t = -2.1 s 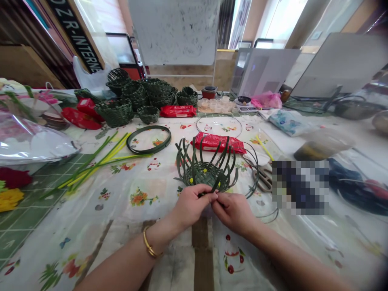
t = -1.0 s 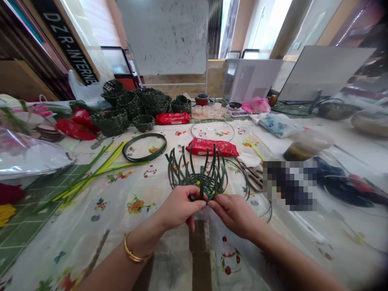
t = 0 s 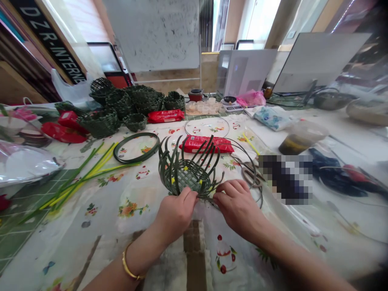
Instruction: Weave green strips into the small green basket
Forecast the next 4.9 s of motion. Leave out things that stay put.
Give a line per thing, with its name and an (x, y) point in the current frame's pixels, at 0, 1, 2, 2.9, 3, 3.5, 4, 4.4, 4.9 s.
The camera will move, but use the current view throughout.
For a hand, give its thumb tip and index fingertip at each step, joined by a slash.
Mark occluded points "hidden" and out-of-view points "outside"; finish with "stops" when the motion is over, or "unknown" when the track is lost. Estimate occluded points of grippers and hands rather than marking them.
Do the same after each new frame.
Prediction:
long green weaving strips: (252, 168) (257, 159) (220, 196) (223, 201) (224, 197) (251, 167) (244, 173) (243, 172) (240, 177)
left hand: (196, 197)/(194, 202) (192, 203)/(195, 205) (193, 196)/(192, 198) (192, 198)/(190, 203) (189, 194)/(188, 198) (191, 191)/(191, 196) (189, 188)/(189, 186) (196, 198)/(199, 189) (190, 195)/(193, 194)
right hand: (218, 198)/(215, 202) (223, 203)/(219, 205) (229, 198)/(221, 199) (236, 200)/(228, 200) (235, 197)/(230, 197) (211, 195)/(209, 196) (203, 194)/(214, 207) (201, 196)/(209, 207) (207, 192)/(212, 209)

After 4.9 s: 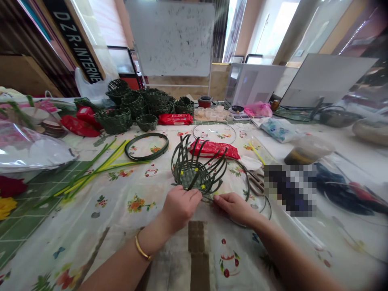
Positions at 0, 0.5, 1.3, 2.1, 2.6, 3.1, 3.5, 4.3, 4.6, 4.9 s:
small green basket with upright spokes: (196, 172) (202, 178) (207, 180) (200, 180) (162, 151) (140, 144) (113, 135) (174, 115) (189, 134) (198, 152)
long green weaving strips: (247, 183) (262, 183) (266, 190) (261, 182) (212, 176) (188, 150) (169, 145) (244, 148) (249, 139) (255, 143)
left hand: (199, 195)/(202, 195) (204, 201)/(205, 200) (206, 203)/(203, 206) (208, 200)/(203, 203) (171, 167)/(166, 172) unknown
right hand: (214, 195)/(217, 212) (220, 207)/(220, 213) (218, 218)/(227, 218) (223, 206)/(226, 209) (237, 177)/(239, 181) (259, 170)/(259, 173) (246, 192)/(245, 193) (219, 159)/(211, 166) (213, 152)/(212, 156) (215, 158)/(212, 158)

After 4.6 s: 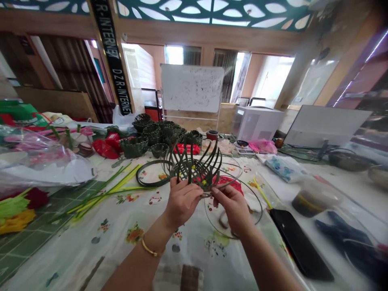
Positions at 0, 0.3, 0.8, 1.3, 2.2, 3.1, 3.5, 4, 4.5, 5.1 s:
small green basket with upright spokes: (194, 171) (200, 188) (205, 189) (208, 194) (210, 197) (204, 201) (204, 199) (207, 205) (204, 203) (190, 195)
long green weaving strips: (246, 182) (250, 187) (255, 198) (266, 190) (275, 199) (271, 210) (266, 234) (262, 238) (257, 243) (225, 210)
left hand: (204, 192)/(203, 196) (206, 196)/(201, 200) (208, 204)/(202, 208) (212, 217)/(206, 220) (207, 211)/(196, 214) (204, 215)/(195, 218) (204, 218)/(195, 220) (199, 221)/(191, 221) (198, 218)/(189, 219) (190, 192)/(182, 194)
right hand: (213, 190)/(213, 193) (215, 196)/(212, 196) (234, 200)/(223, 200) (237, 191)/(233, 192) (240, 194)/(235, 196) (237, 200)/(230, 200) (234, 195)/(233, 197) (237, 204)/(232, 204) (235, 208)/(227, 207) (228, 209)/(226, 212)

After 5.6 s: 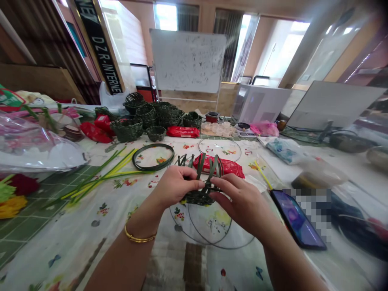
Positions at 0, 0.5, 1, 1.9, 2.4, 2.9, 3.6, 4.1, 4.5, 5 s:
small green basket with upright spokes: (199, 188) (199, 189) (200, 189) (197, 192) (198, 194) (198, 191) (205, 199) (200, 176) (204, 181) (204, 187)
long green weaving strips: (218, 239) (218, 247) (224, 278) (212, 263) (213, 260) (214, 254) (229, 253) (234, 253) (237, 230) (250, 233)
left hand: (206, 184)/(195, 187) (205, 175)/(194, 180) (204, 171)/(194, 177) (207, 176)/(194, 181) (207, 175)/(198, 181) (207, 184)/(200, 183) (208, 205)/(203, 200) (208, 186)/(204, 185) (216, 199)/(208, 201) (221, 217)/(212, 226)
right hand: (213, 193)/(211, 181) (214, 194)/(211, 192) (211, 185)/(211, 185) (204, 187)/(205, 187) (209, 189)/(211, 190) (216, 186)/(216, 191) (232, 208)/(232, 214) (242, 189)/(231, 189) (239, 205)/(242, 213) (233, 192)/(232, 193)

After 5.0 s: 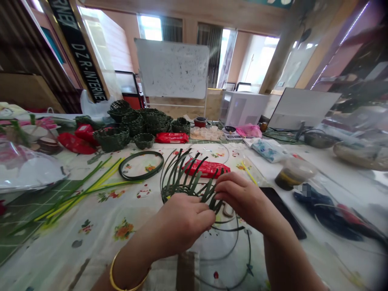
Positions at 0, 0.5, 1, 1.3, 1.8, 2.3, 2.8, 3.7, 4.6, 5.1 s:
small green basket with upright spokes: (191, 192) (203, 201) (201, 200) (198, 196) (186, 200) (187, 200) (186, 200) (189, 200) (189, 183) (185, 181)
long green weaving strips: (233, 230) (245, 237) (245, 238) (239, 224) (218, 202) (218, 262) (208, 252) (203, 263) (212, 262) (208, 243)
left hand: (208, 219)/(200, 229) (218, 244)/(212, 256) (216, 237)/(205, 242) (207, 220)/(199, 222) (186, 194)/(178, 196) (192, 183)/(183, 188) (191, 180)/(186, 184) (194, 186)/(196, 186) (194, 191)/(191, 191) (194, 183)/(190, 185)
right hand: (217, 193)/(217, 194) (232, 189)/(232, 193) (244, 192)/(240, 192) (248, 196)/(243, 195) (234, 206)/(230, 207) (203, 211)/(196, 206) (200, 197)/(199, 202) (197, 194)/(196, 200) (198, 191)/(198, 194) (201, 189)/(202, 190)

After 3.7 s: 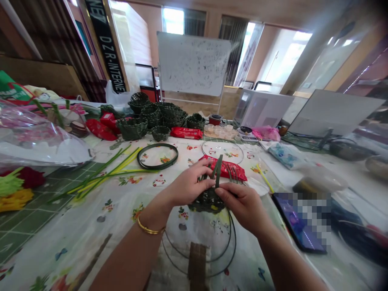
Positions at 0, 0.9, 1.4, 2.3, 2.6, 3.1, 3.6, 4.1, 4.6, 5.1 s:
small green basket with upright spokes: (209, 195) (209, 178) (204, 175) (215, 198) (223, 213) (218, 203) (227, 212) (205, 194) (207, 205) (201, 197)
long green weaving strips: (221, 257) (232, 258) (226, 239) (253, 183) (271, 176) (271, 222) (270, 225) (244, 190) (235, 257) (225, 251)
left hand: (215, 182)/(215, 182) (214, 186)/(211, 186) (213, 179)/(209, 180) (219, 204)/(216, 202) (223, 231)/(220, 231) (220, 216)/(215, 218) (224, 217)/(223, 217) (212, 188)/(210, 185) (219, 180)/(209, 191) (214, 172)/(208, 185)
right hand: (217, 190)/(214, 196) (218, 187)/(217, 190) (220, 185)/(220, 187) (238, 189)/(229, 186) (237, 190)/(233, 188) (249, 191)/(251, 189) (244, 182)/(244, 185) (254, 197)/(251, 190) (222, 195)/(219, 187) (219, 198)/(215, 196)

